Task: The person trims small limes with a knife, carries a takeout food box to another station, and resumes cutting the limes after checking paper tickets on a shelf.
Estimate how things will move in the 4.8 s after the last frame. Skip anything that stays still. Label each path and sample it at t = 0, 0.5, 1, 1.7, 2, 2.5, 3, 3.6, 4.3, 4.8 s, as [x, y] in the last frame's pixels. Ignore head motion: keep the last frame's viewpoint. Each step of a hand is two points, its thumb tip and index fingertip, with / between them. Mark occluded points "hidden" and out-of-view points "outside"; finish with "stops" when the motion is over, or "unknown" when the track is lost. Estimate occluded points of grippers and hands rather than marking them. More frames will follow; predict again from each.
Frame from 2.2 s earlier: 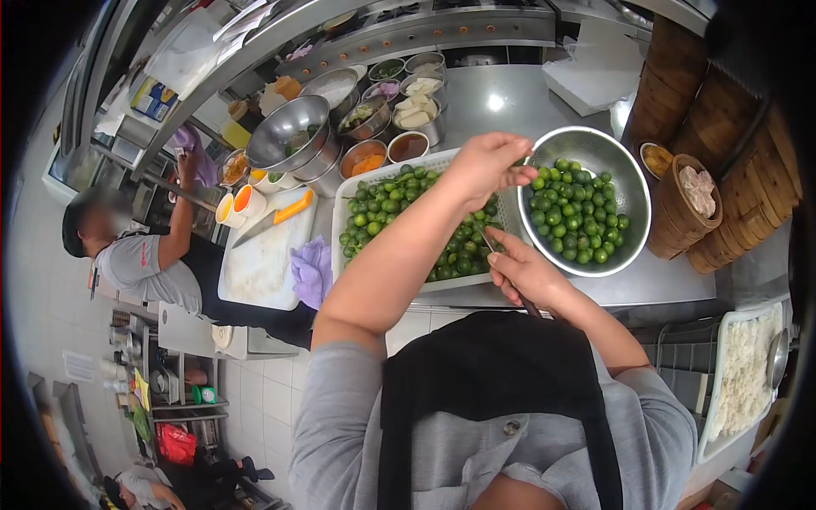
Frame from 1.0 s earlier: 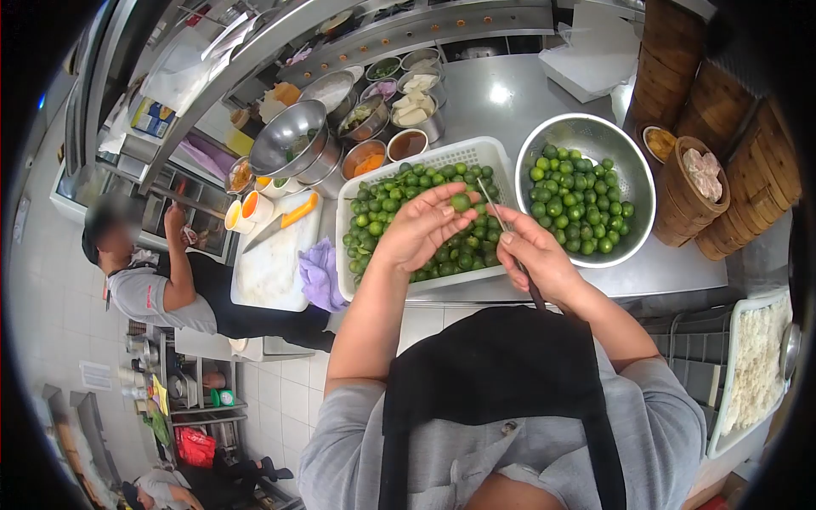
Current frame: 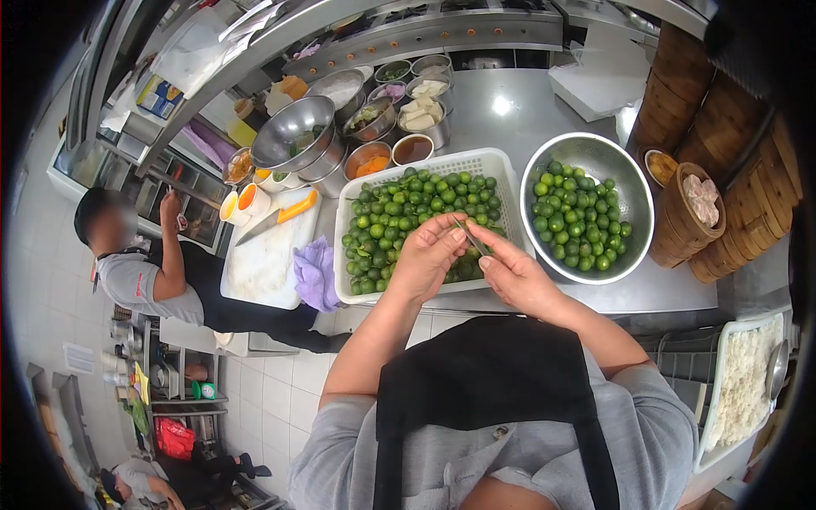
small dark-handled knife: [479, 247] [473, 243] [480, 256] [495, 248] [501, 264] [531, 244] [548, 231] [481, 228] [490, 233] [538, 246]
small green lime: [459, 231] [452, 231] [444, 229] [445, 220] [491, 181] hidden hidden hidden hidden hidden
small green lime: hidden hidden hidden hidden hidden hidden [452, 204] [468, 214] [443, 215] hidden
left hand: [458, 229]/[463, 213] [456, 225]/[455, 213] [444, 230]/[439, 213] [448, 224]/[439, 216] [484, 181]/[480, 161] [453, 198]/[446, 183] [457, 196]/[457, 191] [467, 217]/[473, 197] [447, 216]/[444, 198] [553, 163]/[541, 131]
right hand: [484, 263]/[469, 226] [480, 252]/[466, 214] [477, 252]/[466, 222] [490, 244]/[476, 213] [495, 251]/[484, 231] [530, 236]/[516, 217] [544, 222]/[522, 210] [487, 237]/[475, 198] [489, 229]/[478, 204] [539, 261]/[535, 252]

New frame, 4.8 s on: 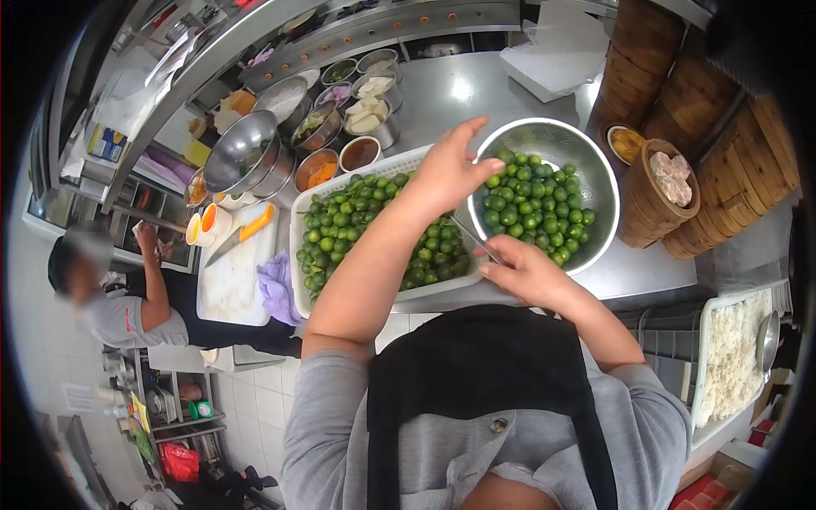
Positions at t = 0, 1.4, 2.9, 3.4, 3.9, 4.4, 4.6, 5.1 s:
small dark-handled knife: [486, 249] [620, 251] [403, 272] [434, 271] [458, 270] [463, 254] [460, 252] [424, 262]
small green lime: hidden [389, 183] [393, 257] [390, 255] hidden hidden hidden hidden
small green lime: hidden hidden hidden hidden hidden hidden [411, 206] [408, 234]
left hand: [496, 159]/[481, 125] [393, 188]/[391, 175] [386, 257]/[393, 240] [386, 255]/[388, 235] [407, 175]/[403, 156] [409, 224]/[409, 208] [412, 210]/[411, 195] [401, 236]/[404, 221]
right hand: [487, 265]/[485, 255] [612, 234]/[625, 203] [407, 282]/[394, 241] [429, 266]/[422, 244] [451, 258]/[444, 240] [458, 244]/[446, 225] [456, 242]/[443, 221] [428, 267]/[421, 231]

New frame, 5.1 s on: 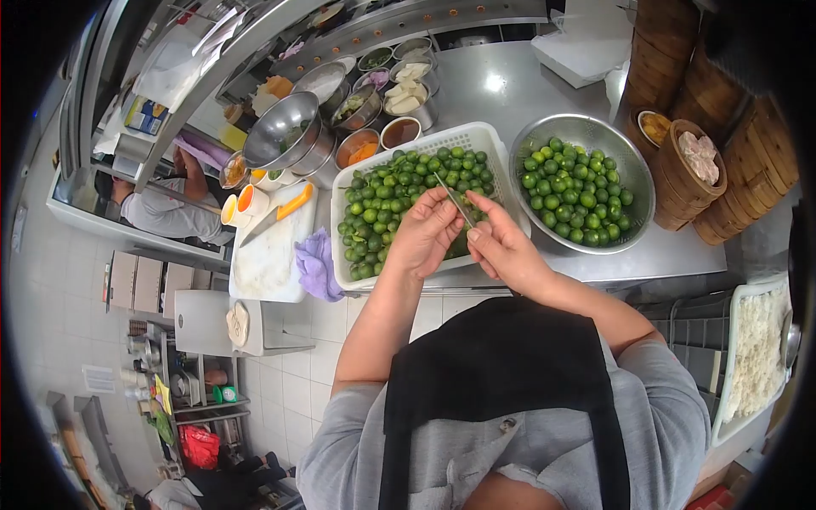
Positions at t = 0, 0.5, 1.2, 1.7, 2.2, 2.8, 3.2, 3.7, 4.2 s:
small dark-handled knife: [471, 224] [470, 229] [506, 248] [522, 235] [486, 233] [476, 225] [485, 245] [501, 230] [493, 219]
small green lime: [454, 199] [452, 218] hidden hidden hidden hidden hidden hidden hidden
small green lime: hidden hidden hidden [472, 187] [464, 214] [454, 218] [450, 187] hidden hidden
left hand: [448, 200]/[450, 187] [444, 212]/[458, 208] [445, 153]/[437, 133] [473, 193]/[469, 181] [460, 214]/[467, 197] [453, 217]/[453, 206] [451, 192]/[448, 172] [419, 227]/[420, 210] [438, 208]/[441, 185]
right hand: [475, 228]/[467, 196] [474, 237]/[461, 207] [500, 230]/[493, 201] [520, 228]/[507, 204] [490, 238]/[481, 204] [479, 235]/[468, 202] [481, 229]/[472, 217] [499, 216]/[489, 200] [490, 215]/[479, 192]

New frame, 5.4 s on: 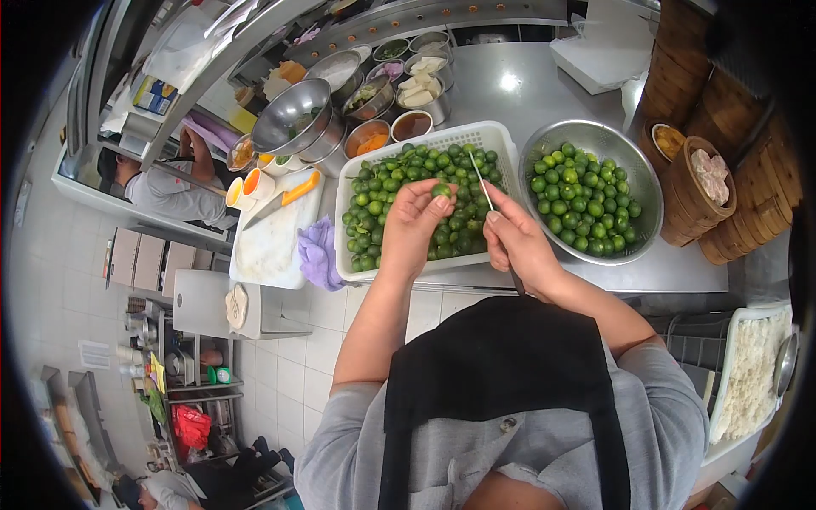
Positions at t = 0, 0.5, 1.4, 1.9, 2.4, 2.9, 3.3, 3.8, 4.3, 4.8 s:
small dark-handled knife: [493, 215] [484, 226] [510, 220] [499, 222] [484, 222] [482, 219] [497, 218] [510, 218] [471, 227] [469, 219]
small green lime: [441, 193] [461, 205] hidden hidden hidden hidden hidden hidden hidden hidden
small green lime: hidden hidden hidden hidden [471, 194] [467, 200] [453, 197] hidden hidden hidden
left hand: [445, 197]/[443, 180] [470, 214]/[451, 195] [451, 202]/[456, 186] [456, 224]/[466, 207] [464, 192]/[469, 187] [459, 201]/[468, 191] [455, 200]/[446, 184] [470, 200]/[465, 181] [453, 212]/[459, 193] [449, 207]/[454, 191]
right hand: [491, 215]/[481, 187] [484, 224]/[467, 195] [508, 207]/[492, 197] [497, 211]/[483, 200] [487, 228]/[483, 190] [483, 224]/[474, 190] [496, 213]/[490, 194] [504, 207]/[497, 181] [477, 232]/[469, 199] [475, 230]/[466, 190]

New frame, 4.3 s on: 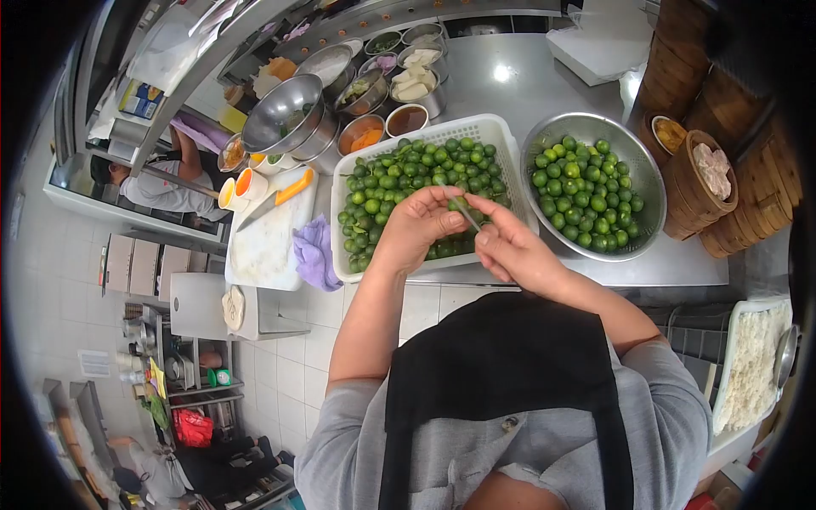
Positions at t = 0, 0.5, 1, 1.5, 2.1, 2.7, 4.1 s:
small dark-handled knife: [474, 226] [472, 218] [503, 254] [513, 224] [503, 220] [504, 218] [557, 216]
small green lime: [456, 205] [452, 204] [517, 161] hidden hidden hidden hidden
small green lime: hidden hidden hidden hidden hidden [439, 195] [499, 128]
left hand: [455, 210]/[460, 190] [450, 206]/[455, 188] [499, 169]/[493, 134] [468, 242]/[475, 221] [492, 227]/[490, 215] [454, 197]/[443, 190] [520, 136]/[514, 104]
right hand: [481, 232]/[471, 197] [479, 230]/[469, 188] [490, 223]/[478, 202] [510, 215]/[494, 194] [499, 215]/[484, 195] [496, 210]/[482, 191] [559, 203]/[541, 184]

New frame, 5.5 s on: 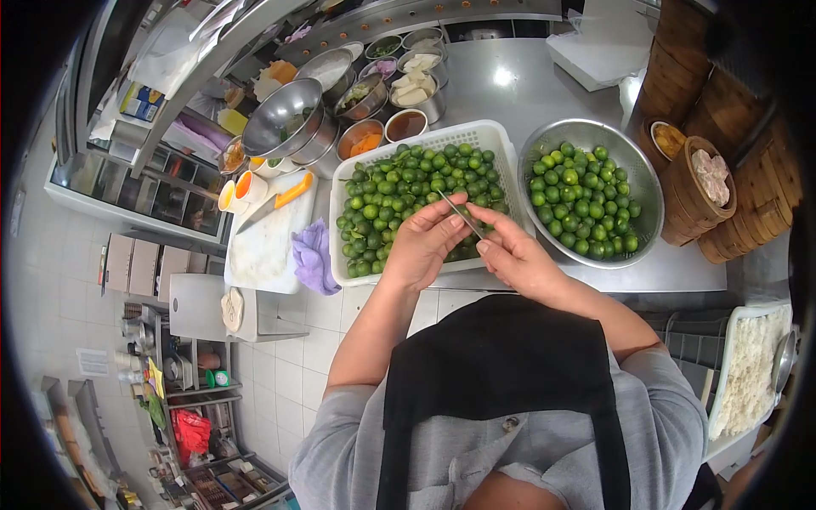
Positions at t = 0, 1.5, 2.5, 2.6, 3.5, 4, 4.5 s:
small dark-handled knife: [476, 231] [520, 273] [469, 216] [460, 222] [466, 226] [486, 229] [497, 224]
small green lime: hidden hidden [451, 204] [451, 206] [452, 207] [458, 169] hidden
left hand: [456, 215]/[462, 194] [523, 177]/[515, 124] [441, 205]/[450, 187] [441, 208]/[449, 191] [448, 210]/[440, 206] [458, 175]/[449, 162] [432, 255]/[448, 241]
right hand: [482, 246]/[470, 208] [493, 225]/[481, 210] [476, 222]/[462, 193] [468, 229]/[456, 194] [469, 229]/[458, 200] [483, 215]/[468, 212] [495, 222]/[479, 201]

